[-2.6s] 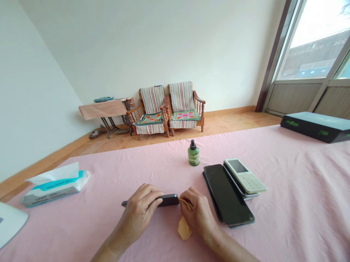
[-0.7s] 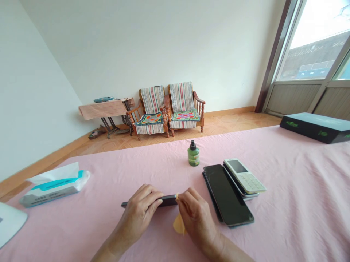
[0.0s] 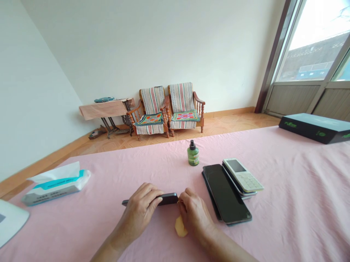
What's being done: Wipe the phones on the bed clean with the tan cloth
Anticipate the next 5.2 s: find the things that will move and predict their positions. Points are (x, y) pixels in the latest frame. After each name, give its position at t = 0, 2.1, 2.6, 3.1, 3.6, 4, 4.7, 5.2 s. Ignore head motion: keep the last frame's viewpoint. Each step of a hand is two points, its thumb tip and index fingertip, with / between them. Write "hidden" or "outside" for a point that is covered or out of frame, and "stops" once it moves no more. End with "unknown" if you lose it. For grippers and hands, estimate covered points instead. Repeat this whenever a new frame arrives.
dark green smartphone: (162, 199) (172, 224) stops
tan cloth: (180, 225) hidden (176, 193) (172, 194) (171, 191) (170, 189) (169, 194) (172, 192)
left hand: (160, 198)/(165, 198) (166, 213)/(167, 195) (175, 224)/(169, 194) (176, 226)/(171, 196) (175, 225)/(171, 197) (174, 223)/(169, 201) (174, 223)/(169, 205) (174, 223)/(169, 208)

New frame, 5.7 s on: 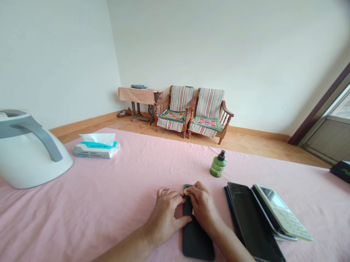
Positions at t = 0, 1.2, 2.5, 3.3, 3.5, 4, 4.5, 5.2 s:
tan cloth: (187, 193) (188, 202) (200, 208) (199, 207) (199, 207) (199, 207) (199, 207) (200, 197)
right hand: (192, 193)/(185, 197) (193, 198)/(183, 202) (203, 197)/(195, 198) (202, 197)/(194, 198) (202, 198)/(194, 198) (202, 198)/(194, 198) (203, 198)/(195, 198) (202, 193)/(195, 195)

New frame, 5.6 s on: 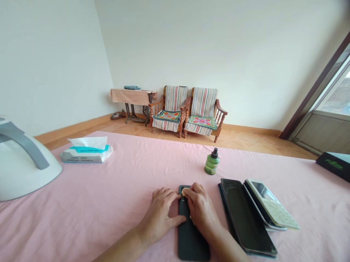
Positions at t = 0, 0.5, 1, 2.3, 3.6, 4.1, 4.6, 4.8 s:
tan cloth: (185, 193) (182, 189) (181, 195) (182, 190) (181, 195) (188, 197) (192, 188) (192, 196)
right hand: (189, 193)/(182, 197) (189, 194)/(181, 198) (187, 198)/(178, 201) (189, 189)/(181, 191) (189, 197)/(179, 200) (193, 196)/(184, 199) (199, 191)/(191, 192) (201, 203)/(190, 202)

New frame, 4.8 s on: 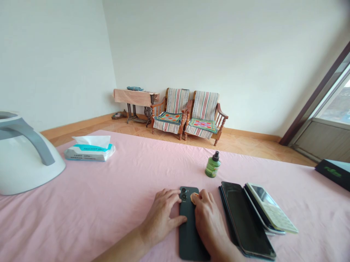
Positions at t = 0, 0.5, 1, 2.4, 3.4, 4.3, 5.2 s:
tan cloth: (194, 198) (194, 198) (194, 202) (183, 204) (187, 203) (196, 207) (186, 210)
left hand: (186, 222)/(185, 207) (186, 221)/(184, 206) (185, 231)/(184, 205) (182, 235)/(183, 189) stops
right hand: (202, 205)/(191, 204) (202, 206)/(192, 206) (202, 210)/(192, 210) (195, 210)/(184, 213) (195, 208)/(184, 211) (204, 215)/(194, 217) (197, 218)/(187, 226)

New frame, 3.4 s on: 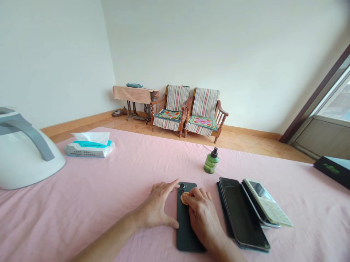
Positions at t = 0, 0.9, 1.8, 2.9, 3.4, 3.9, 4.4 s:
tan cloth: (185, 198) (193, 202) (184, 204) (182, 226) (180, 225) (190, 256) (199, 233)
left hand: (180, 228)/(181, 181) (180, 227)/(181, 182) (180, 227)/(182, 182) (171, 203)/(182, 186) (170, 203)/(182, 186) (180, 218)/(185, 191) (190, 260)/(188, 198)
right hand: (192, 203)/(182, 205) (201, 209)/(191, 211) (194, 212)/(184, 219) (196, 230)/(180, 236) (190, 223)/(177, 231) (201, 258)/outside (206, 236)/(195, 238)

